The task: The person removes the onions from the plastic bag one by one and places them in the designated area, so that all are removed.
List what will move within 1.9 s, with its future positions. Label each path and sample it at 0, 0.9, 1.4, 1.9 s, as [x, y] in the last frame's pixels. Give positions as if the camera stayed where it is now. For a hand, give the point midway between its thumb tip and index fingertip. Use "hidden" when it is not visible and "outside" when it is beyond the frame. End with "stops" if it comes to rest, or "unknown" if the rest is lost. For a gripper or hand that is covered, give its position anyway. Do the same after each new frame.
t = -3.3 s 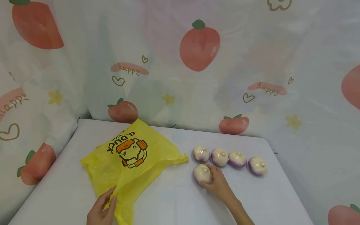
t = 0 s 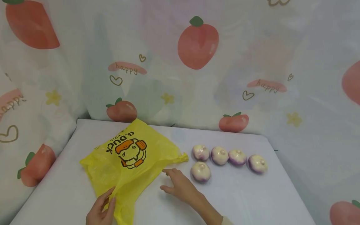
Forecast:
right hand: [169, 177] [161, 178] [153, 178] [145, 172]

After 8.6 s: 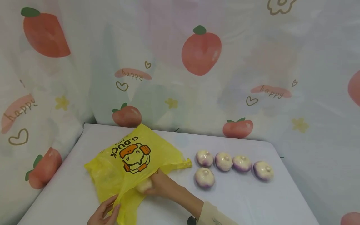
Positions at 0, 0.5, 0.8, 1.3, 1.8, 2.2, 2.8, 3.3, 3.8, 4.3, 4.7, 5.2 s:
white and purple onion: [144, 185] [157, 187] [166, 186] [183, 180] [203, 176] [220, 176] [233, 183] [232, 186] stops
right hand: [149, 178] [164, 184] [172, 184] [189, 181] [209, 176] [228, 175] [240, 180] [239, 184] [238, 185] [238, 185] [238, 184] [236, 176]

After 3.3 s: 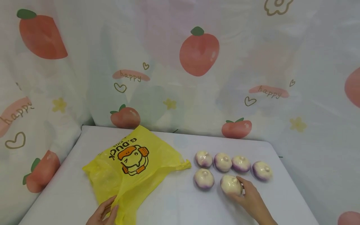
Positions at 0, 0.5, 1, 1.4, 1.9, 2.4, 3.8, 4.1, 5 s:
right hand: [238, 184] [237, 186] [238, 185] [238, 184] [235, 177] [223, 173] [171, 182] [162, 183] [152, 171]

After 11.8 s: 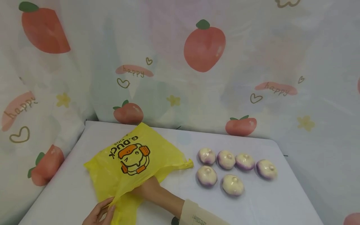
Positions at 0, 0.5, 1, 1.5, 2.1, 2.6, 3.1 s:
white and purple onion: hidden [143, 189] [156, 193] [177, 186] [201, 182] [230, 178] [254, 182]
right hand: [133, 180] [150, 183] [163, 192] [184, 184] [208, 180] [238, 176] [260, 181]

